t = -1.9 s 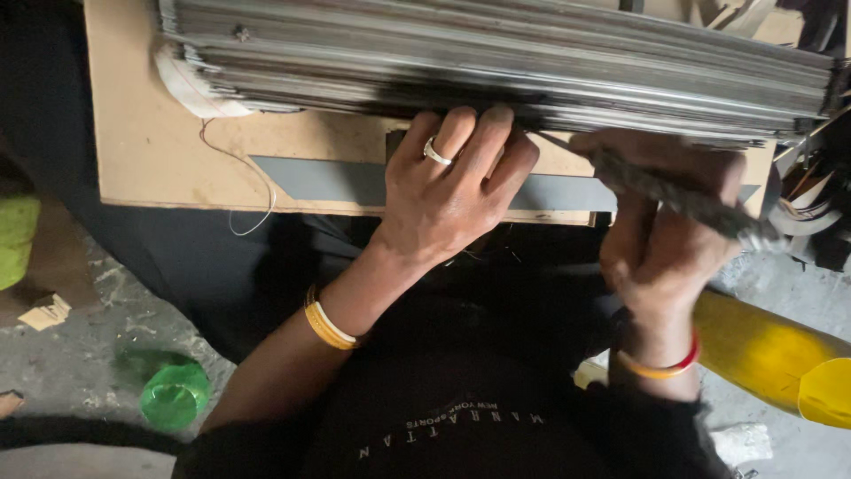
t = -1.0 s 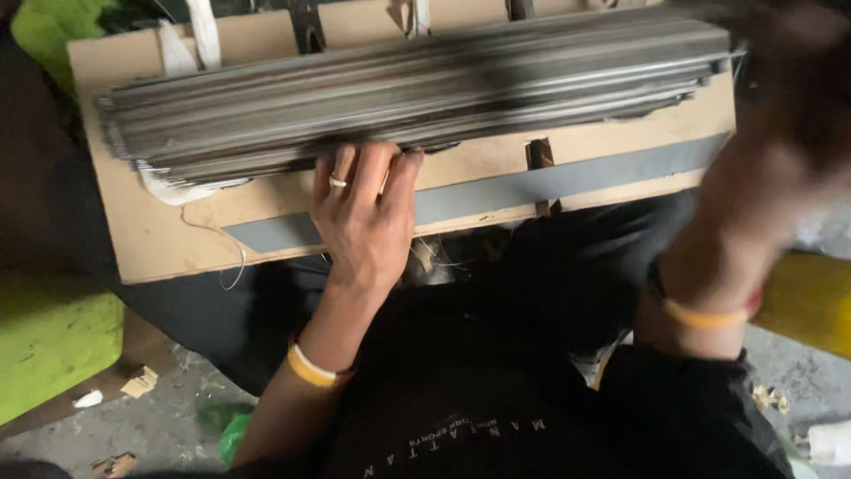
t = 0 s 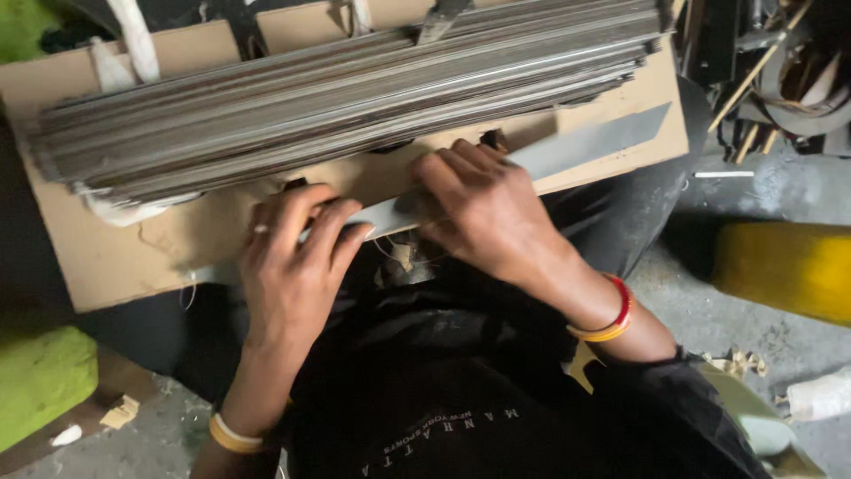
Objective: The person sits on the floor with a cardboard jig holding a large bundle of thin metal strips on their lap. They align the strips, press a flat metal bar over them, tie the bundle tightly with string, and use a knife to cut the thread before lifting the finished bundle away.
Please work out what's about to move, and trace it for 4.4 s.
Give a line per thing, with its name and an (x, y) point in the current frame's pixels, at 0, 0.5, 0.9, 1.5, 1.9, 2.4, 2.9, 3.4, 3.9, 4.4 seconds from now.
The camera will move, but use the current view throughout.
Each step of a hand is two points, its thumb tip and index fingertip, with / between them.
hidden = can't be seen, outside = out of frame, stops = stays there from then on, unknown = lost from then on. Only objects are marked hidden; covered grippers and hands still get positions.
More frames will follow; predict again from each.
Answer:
long flat gray strip with angled ends: (432, 204) (474, 186) (455, 192) (457, 191) (498, 167) (522, 182) (482, 169) (445, 185) (441, 177) (440, 174)
left hand: (371, 225)/(354, 203) (440, 212)/(420, 167) (430, 228)/(410, 173) (433, 231)/(414, 174) (454, 209)/(446, 152) (467, 214)/(448, 162) (200, 223)/(174, 218) (194, 213)/(161, 207) (202, 212)/(174, 216) (205, 213)/(175, 217)
right hand: (429, 220)/(430, 176) (508, 164)/(495, 146) (478, 205)/(477, 164) (486, 198)/(484, 155) (515, 182)/(510, 136) (535, 198)/(532, 154) (493, 176)/(482, 166) (488, 187)/(479, 176) (499, 175)/(490, 172) (495, 178)/(486, 174)

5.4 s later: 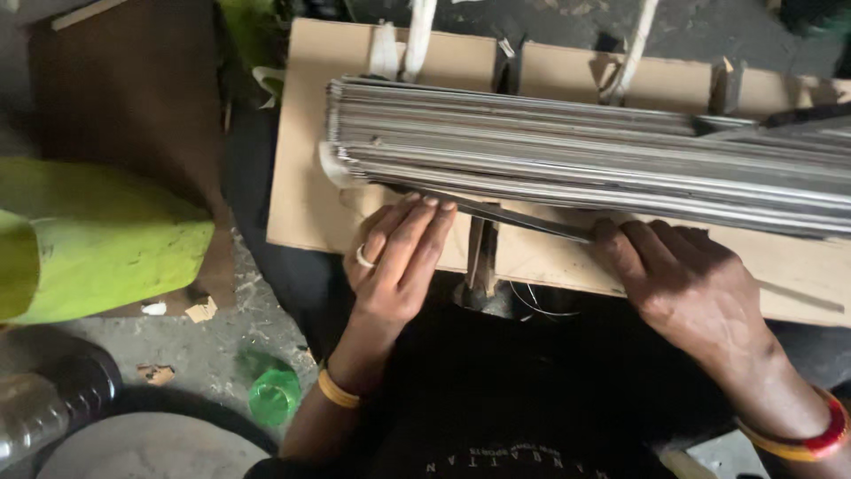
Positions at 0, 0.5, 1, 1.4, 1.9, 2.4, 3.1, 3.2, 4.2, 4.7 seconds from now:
knife with black wrapped handle: (795, 124) (795, 124) (795, 124) (795, 124) (795, 124) outside outside outside outside outside
long flat gray strip with angled ends: (578, 234) (559, 229) (568, 230) (559, 242) (564, 214) (540, 220) (559, 233) (563, 235) (561, 244) (561, 218)
left hand: (444, 217)/(449, 200) (415, 203)/(419, 198) (638, 262)/(669, 239) (670, 241)/(679, 234) (680, 228)/(695, 222) (687, 240)/(703, 235) (704, 236)/(718, 233) (704, 239)/(718, 236) (699, 237)/(708, 233) (698, 231)/(707, 234)
right hand: (633, 243)/(613, 230) (600, 253)/(594, 238) (740, 296)/(757, 262) (825, 258)/outside (786, 144)/outside outside outside outside outside outside

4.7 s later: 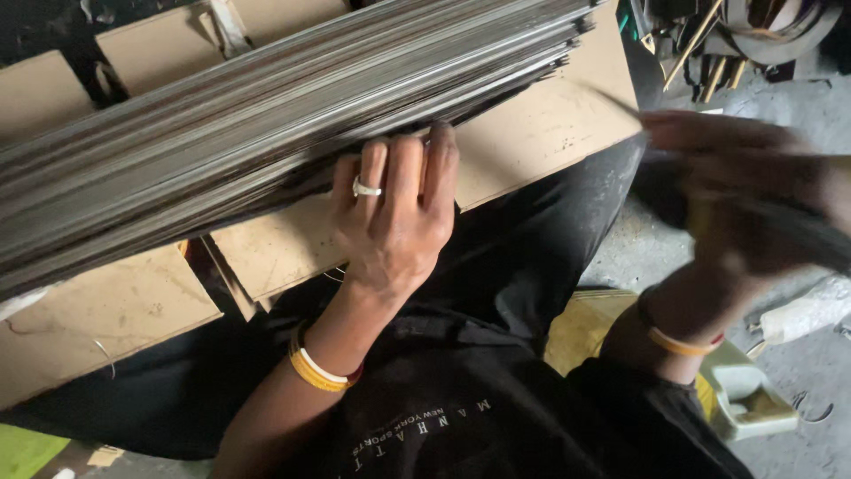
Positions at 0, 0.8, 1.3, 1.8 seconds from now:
knife with black wrapped handle: (758, 209) outside stops
long flat gray strip with angled ends: (293, 200) (292, 191) (316, 189) (305, 186)
left hand: (428, 137)/(436, 136) (209, 242)/(210, 215) (200, 245)/(194, 231) (225, 248)/(188, 219)
right hand: (730, 177)/(699, 168) (499, 111)/(499, 93) (509, 112)/(503, 117) (532, 108)/(525, 102)

